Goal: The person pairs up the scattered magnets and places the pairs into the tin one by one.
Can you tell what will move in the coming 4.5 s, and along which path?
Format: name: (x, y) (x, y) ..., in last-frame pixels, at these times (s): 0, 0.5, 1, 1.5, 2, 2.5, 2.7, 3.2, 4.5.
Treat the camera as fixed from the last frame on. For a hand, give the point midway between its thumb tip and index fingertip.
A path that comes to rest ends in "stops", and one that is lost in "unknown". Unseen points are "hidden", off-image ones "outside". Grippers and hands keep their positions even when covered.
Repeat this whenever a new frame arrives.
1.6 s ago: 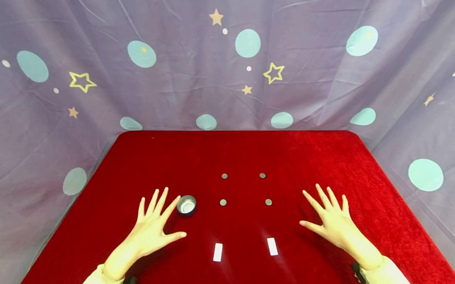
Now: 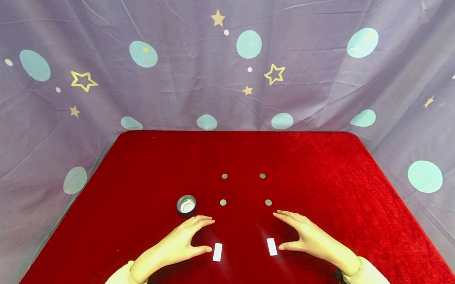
rectangular silver magnet: (218, 252) (218, 252) (218, 252) (218, 252) (217, 252) (217, 253) (219, 252) (226, 252) (235, 251)
rectangular silver magnet: (272, 247) (272, 247) (272, 247) (272, 247) (272, 248) (272, 248) (272, 247) (268, 248) (256, 249)
left hand: (207, 234) (211, 243) (213, 252) (214, 256) (213, 255) (212, 255) (214, 254) (220, 254) (229, 253)
right hand: (271, 230) (268, 239) (266, 245) (265, 249) (266, 249) (267, 249) (267, 249) (264, 249) (251, 250)

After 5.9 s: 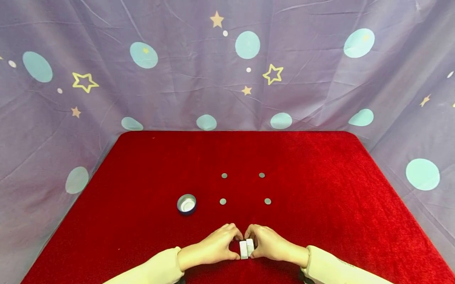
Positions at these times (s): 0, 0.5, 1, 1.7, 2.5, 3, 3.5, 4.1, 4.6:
rectangular silver magnet: (244, 250) (244, 250) (244, 250) (243, 251) (240, 248) (235, 231) (228, 216) (217, 206) (204, 202)
rectangular silver magnet: (250, 248) (251, 248) (251, 248) (250, 249) (247, 248) (242, 233) (234, 219) (222, 208) (209, 205)
left hand: (235, 249) (222, 236) (207, 226) (195, 218) (179, 202) stops
right hand: (244, 248) (244, 247) (243, 247) (239, 245) (236, 242) (233, 226) (227, 213) (216, 203) (203, 200)

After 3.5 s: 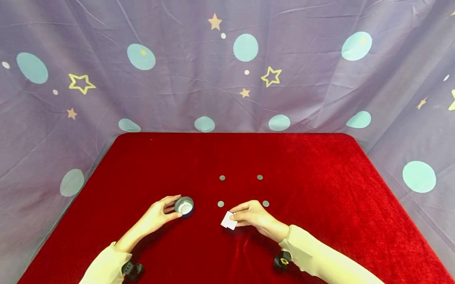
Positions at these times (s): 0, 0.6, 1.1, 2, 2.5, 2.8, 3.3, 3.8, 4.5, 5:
rectangular silver magnet: (226, 219) (214, 209) (201, 205) (186, 205) stops
rectangular silver magnet: (232, 222) (220, 211) (207, 207) (192, 204) stops
right hand: (225, 216) (214, 206) (201, 202) (188, 200) (184, 200) (183, 200) (182, 199) (185, 199) stops

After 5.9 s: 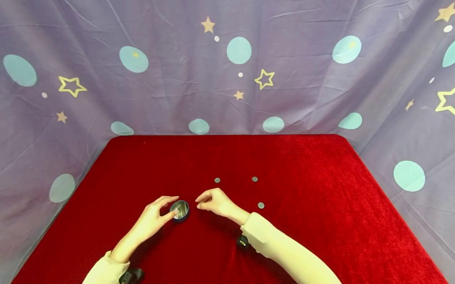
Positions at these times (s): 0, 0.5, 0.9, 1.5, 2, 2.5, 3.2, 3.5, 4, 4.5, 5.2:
small round gray magnet: (216, 206) (216, 206) (216, 206) (216, 206) (216, 206) (217, 207) (221, 208) (227, 208) (232, 209) stops
small round gray magnet: (261, 205) (261, 205) (261, 205) (261, 205) (261, 205) (261, 205) (255, 206) (251, 207) (246, 208) (243, 209) (242, 209)
left hand: (173, 204) (195, 204) (206, 205) (213, 205) (214, 207) (213, 207) (218, 209) (223, 209) (229, 210) stops
right hand: (192, 205) (219, 202) (241, 199) (254, 202) (255, 205) (255, 207) (251, 207) (247, 208) (242, 209) (238, 210) (236, 210)

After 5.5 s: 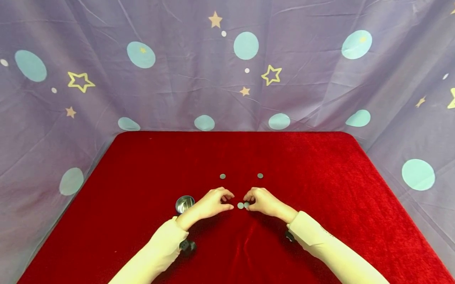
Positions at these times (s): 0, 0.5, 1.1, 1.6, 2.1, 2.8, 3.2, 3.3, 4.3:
small round gray magnet: (240, 206) (240, 206) (241, 206) (240, 207) (240, 207) (238, 208) (230, 206) (228, 206) (199, 204)
small round gray magnet: (247, 205) (246, 205) (246, 204) (245, 205) (244, 205) (243, 206) (234, 204) (233, 203) (203, 203)
left hand: (228, 203) (210, 202) (184, 203) (175, 202) stops
right hand: (240, 205) (236, 206) (235, 207) (235, 208) (236, 208) (235, 209) (225, 207) (224, 207) (195, 206)

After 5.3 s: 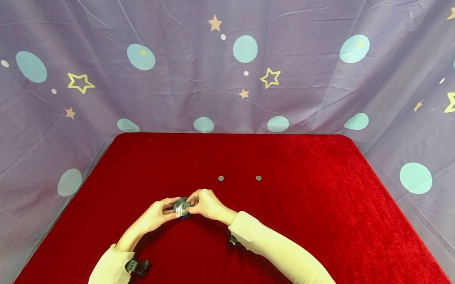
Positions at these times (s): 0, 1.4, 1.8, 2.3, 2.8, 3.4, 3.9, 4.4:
left hand: (175, 205) (175, 206) (174, 206) (176, 200) (187, 194) (201, 186) (209, 179) (213, 174)
right hand: (182, 207) (182, 205) (187, 206) (200, 202) (217, 197) (236, 190) (246, 185) (252, 180)

